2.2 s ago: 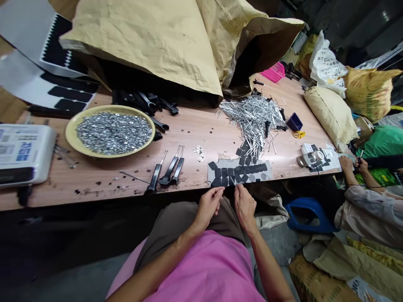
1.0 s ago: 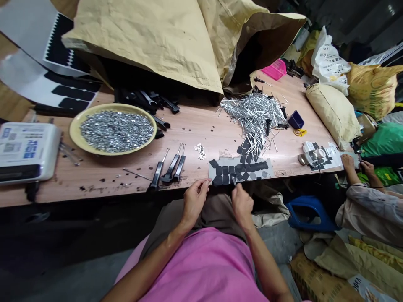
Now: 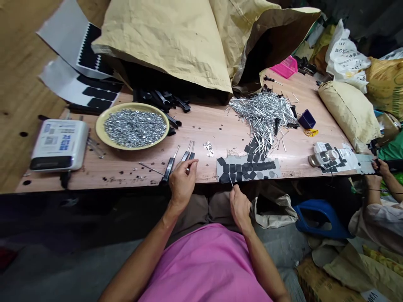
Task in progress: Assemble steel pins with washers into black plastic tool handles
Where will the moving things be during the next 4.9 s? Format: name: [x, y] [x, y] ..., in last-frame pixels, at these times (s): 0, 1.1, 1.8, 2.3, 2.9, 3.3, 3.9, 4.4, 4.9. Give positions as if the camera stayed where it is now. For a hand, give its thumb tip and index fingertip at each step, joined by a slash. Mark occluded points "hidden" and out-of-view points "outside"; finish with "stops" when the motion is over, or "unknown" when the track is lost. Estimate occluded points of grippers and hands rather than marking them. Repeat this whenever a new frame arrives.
black plastic handle with steel pin: [190, 159] [224, 180] [225, 191] [231, 187] [237, 188] [240, 190] [264, 196] hidden hidden
black plastic handle with steel pin: [184, 157] [184, 157] [184, 157] [184, 157] [184, 157] [184, 157] [198, 151] [232, 184] [243, 184]
left hand: [194, 163]/[198, 162] [227, 185]/[225, 188] [230, 179]/[231, 185] [219, 177]/[222, 184] [201, 164]/[205, 163] [192, 152]/[188, 147] [198, 151]/[199, 153] [235, 178]/[234, 181] [222, 175]/[224, 179]
right hand: [236, 189]/[232, 192] [226, 174]/[220, 171] [229, 196]/[223, 196] [238, 186]/[234, 192] unknown

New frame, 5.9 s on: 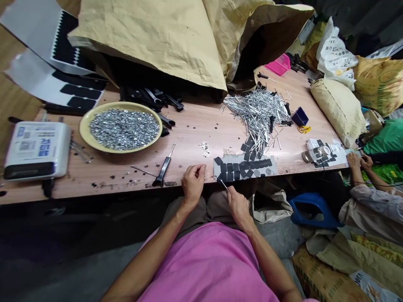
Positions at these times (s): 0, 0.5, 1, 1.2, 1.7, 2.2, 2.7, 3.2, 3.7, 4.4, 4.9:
black plastic handle with steel pin: [227, 190] [232, 189] [228, 188] [238, 184] [244, 182] [265, 183] hidden hidden hidden hidden hidden
black plastic handle with steel pin: [164, 169] [164, 169] [164, 169] [164, 169] [172, 165] [231, 178] [241, 184] [240, 184] [248, 180] [234, 186] [250, 185]
left hand: [203, 167]/[205, 169] [201, 167]/[203, 169] [180, 159]/[175, 152] [179, 158]/[172, 150] [172, 156]/[175, 158] [231, 171]/[225, 173] [234, 180]/[234, 186] [215, 175]/[218, 181] [207, 167]/[212, 173] [211, 169]/[215, 174] [203, 165]/[208, 170]
right hand: [236, 189]/[232, 191] [234, 190]/[230, 192] [237, 187]/[234, 189] [237, 188]/[234, 190] [243, 184]/[239, 185] [264, 185]/[261, 179] [243, 186]/[240, 187] [239, 187]/[237, 189] [238, 187]/[234, 189] [233, 188]/[230, 190] [241, 185]/[235, 189]

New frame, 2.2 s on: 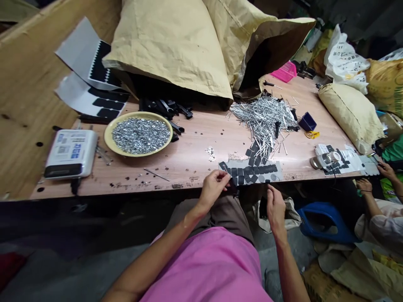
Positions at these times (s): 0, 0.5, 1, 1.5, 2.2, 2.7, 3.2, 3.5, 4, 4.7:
black plastic handle with steel pin: [229, 181] [241, 189] [242, 189] [251, 186] [237, 191] [252, 189] [271, 204] hidden hidden hidden
left hand: [233, 176]/[228, 178] [237, 186]/[238, 191] [218, 179]/[221, 186] [210, 172]/[215, 178] [214, 173]/[219, 179] [206, 170]/[212, 175] [199, 177]/[205, 178] [162, 175]/[165, 167] [178, 164]/[181, 159] [198, 160]/[204, 157]
right hand: [268, 191]/[265, 185] [246, 191]/[244, 193] [242, 193]/[240, 195] [241, 192]/[238, 195] [236, 194]/[234, 196] [245, 190]/[238, 195] [269, 200]/[267, 201] [276, 194]/[273, 198] [230, 144]/[226, 143] [140, 103]/[144, 97]

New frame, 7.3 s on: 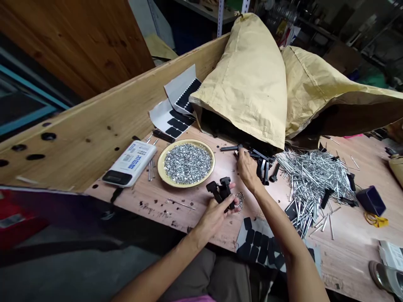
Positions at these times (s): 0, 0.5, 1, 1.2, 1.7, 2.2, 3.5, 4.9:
bunch of black plastic handles: [221, 191] [223, 191] [221, 189] [232, 199] [248, 209] [242, 203] [169, 206] [237, 217]
left hand: [237, 194]/[236, 185] [240, 191]/[238, 184] [237, 195]/[235, 188] [249, 208]/[244, 200] [266, 227]/[261, 216] [260, 216]/[254, 206] [189, 210]/[186, 200] [251, 225]/[249, 213]
right hand: [242, 159]/[238, 151] [240, 193]/[235, 190] [245, 174]/[241, 177] [247, 205]/[240, 208] [294, 203]/[290, 205] [289, 199]/[283, 192] [208, 207]/[205, 199] [296, 225]/[292, 226]

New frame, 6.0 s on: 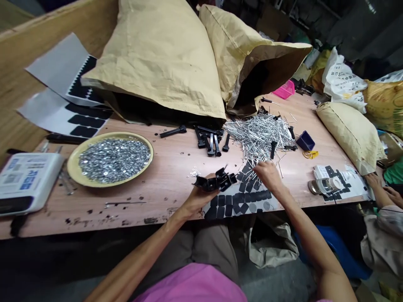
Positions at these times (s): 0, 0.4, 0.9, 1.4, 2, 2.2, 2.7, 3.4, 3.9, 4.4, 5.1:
bunch of black plastic handles: [215, 180] [209, 172] [216, 175] [216, 167] [211, 166] [212, 164] [218, 165] [213, 161] [214, 156] [222, 158] [234, 156]
steel pin: hidden hidden hidden hidden hidden hidden hidden hidden [243, 142] [222, 152] hidden
left hand: [224, 187]/[226, 177] [226, 182]/[225, 176] [228, 183]/[224, 176] [229, 177]/[227, 169] [228, 174]/[226, 164] [226, 173]/[224, 166] [222, 174]/[221, 173] [225, 170]/[223, 162] [222, 163]/[221, 155] [219, 162]/[224, 156] [234, 161]/[228, 154]
right hand: [256, 169]/[252, 171] [252, 172]/[248, 176] [250, 170]/[247, 172] [252, 155]/[249, 156] [252, 154]/[244, 145] [246, 164]/[243, 166] [243, 149]/[236, 149] [239, 143]/[238, 145] [244, 145]/[244, 135] [231, 145]/[223, 140] [227, 157]/[224, 149]

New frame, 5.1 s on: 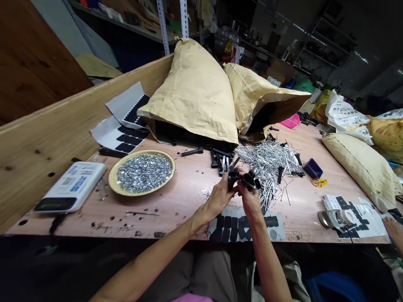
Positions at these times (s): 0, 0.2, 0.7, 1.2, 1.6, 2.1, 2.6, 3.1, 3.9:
bunch of black plastic handles: [242, 180] [239, 176] [234, 171] [225, 165] [201, 177] [197, 173] [190, 190] [182, 224] [179, 226]
left hand: [241, 184]/[237, 176] [238, 179]/[235, 176] [233, 174]/[232, 168] [234, 172]/[231, 169] [212, 181]/[211, 175] [208, 171]/[206, 172] [215, 198]/[226, 189] [209, 200]/[207, 206] [209, 199]/[209, 205]
right hand: [236, 180]/[234, 172] [239, 172]/[235, 174] [232, 169]/[230, 168] [233, 164]/[224, 161] unknown

